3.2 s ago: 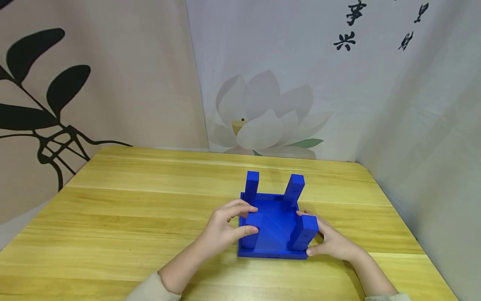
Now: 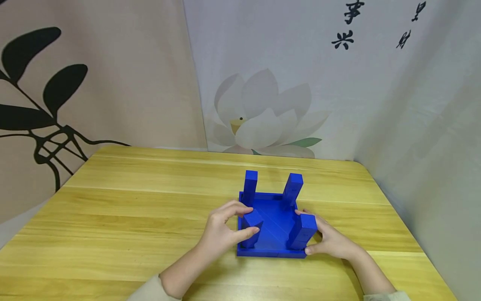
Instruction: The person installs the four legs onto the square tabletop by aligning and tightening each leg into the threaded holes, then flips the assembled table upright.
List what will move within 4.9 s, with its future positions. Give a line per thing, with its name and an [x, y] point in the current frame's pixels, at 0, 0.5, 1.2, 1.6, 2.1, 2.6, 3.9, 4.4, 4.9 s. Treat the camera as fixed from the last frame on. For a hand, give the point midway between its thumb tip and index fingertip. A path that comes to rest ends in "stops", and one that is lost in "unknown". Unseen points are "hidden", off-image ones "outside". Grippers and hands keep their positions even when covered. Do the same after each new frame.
left hand: [252, 222] [253, 221] [254, 218] [250, 222] [250, 219] [251, 220] [247, 220] [239, 221] [236, 227]

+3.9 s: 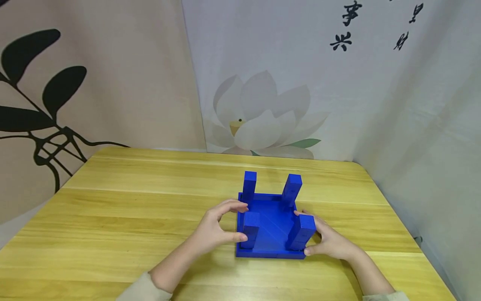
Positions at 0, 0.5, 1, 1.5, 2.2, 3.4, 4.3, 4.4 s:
blue square tabletop with attached legs: [270, 227] [270, 227] [270, 227] [272, 226] [273, 226] [273, 221] [272, 216] [272, 215]
blue square table leg: [250, 230] [250, 230] [250, 230] [251, 230] [252, 226] [250, 199] [249, 185] [249, 183]
left hand: [245, 222] [237, 222] [235, 228] [237, 231] [238, 231] [235, 215] [237, 211] [236, 211]
right hand: [294, 231] [295, 231] [296, 233] [297, 235] [297, 235] [298, 225] [299, 221] [299, 219]

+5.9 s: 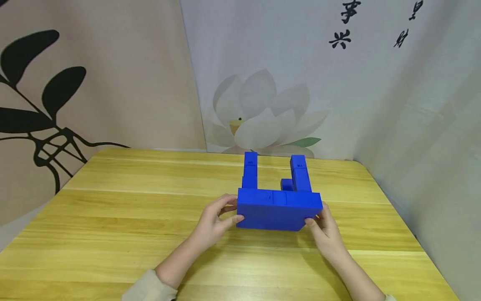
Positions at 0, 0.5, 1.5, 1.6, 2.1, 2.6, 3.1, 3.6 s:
blue square tabletop with attached legs: [277, 210] [278, 211] [277, 210] [277, 209] [279, 204] [278, 200] stops
left hand: [240, 208] [241, 206] [237, 190] [238, 188] [238, 178] stops
right hand: [302, 207] [306, 207] [309, 193] [310, 191] [309, 181] [306, 175] [302, 173] [298, 176]

